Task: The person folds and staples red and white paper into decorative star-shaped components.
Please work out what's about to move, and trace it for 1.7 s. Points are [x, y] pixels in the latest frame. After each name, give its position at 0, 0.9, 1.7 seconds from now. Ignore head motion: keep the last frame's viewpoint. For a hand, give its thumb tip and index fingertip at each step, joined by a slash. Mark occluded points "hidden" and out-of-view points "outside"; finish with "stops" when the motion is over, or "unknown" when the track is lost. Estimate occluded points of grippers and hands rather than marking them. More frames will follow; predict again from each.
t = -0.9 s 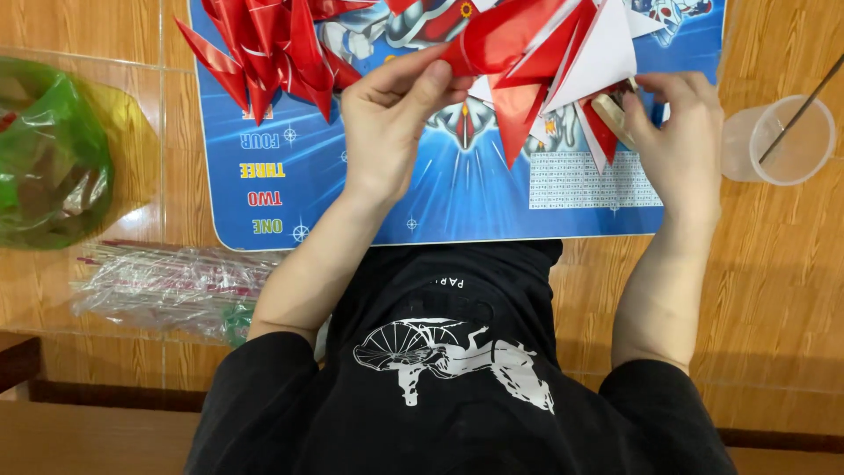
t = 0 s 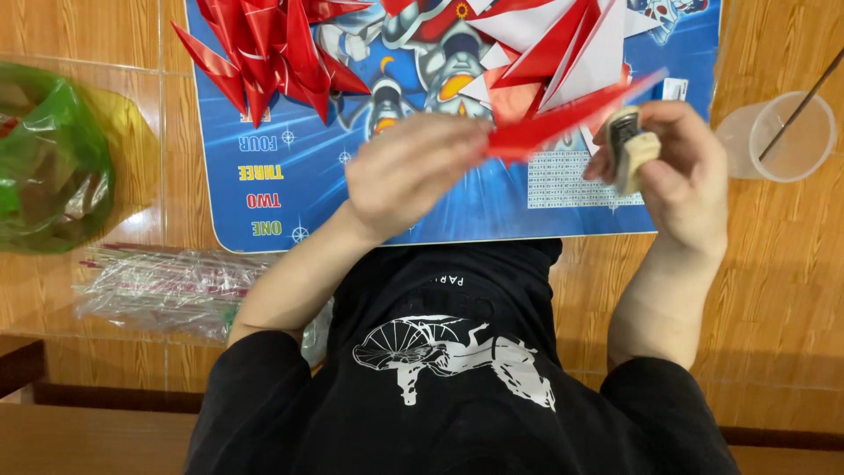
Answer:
folded red paper piece: [561, 119] [521, 48] [555, 71]
cream stapler: [630, 150] [569, 172] [559, 138]
left hand: [467, 139]/[468, 114] [443, 87]/[465, 72] [478, 95]/[492, 74]
right hand: [635, 159]/[629, 126] [533, 187]/[581, 133] [522, 123]/[545, 91]

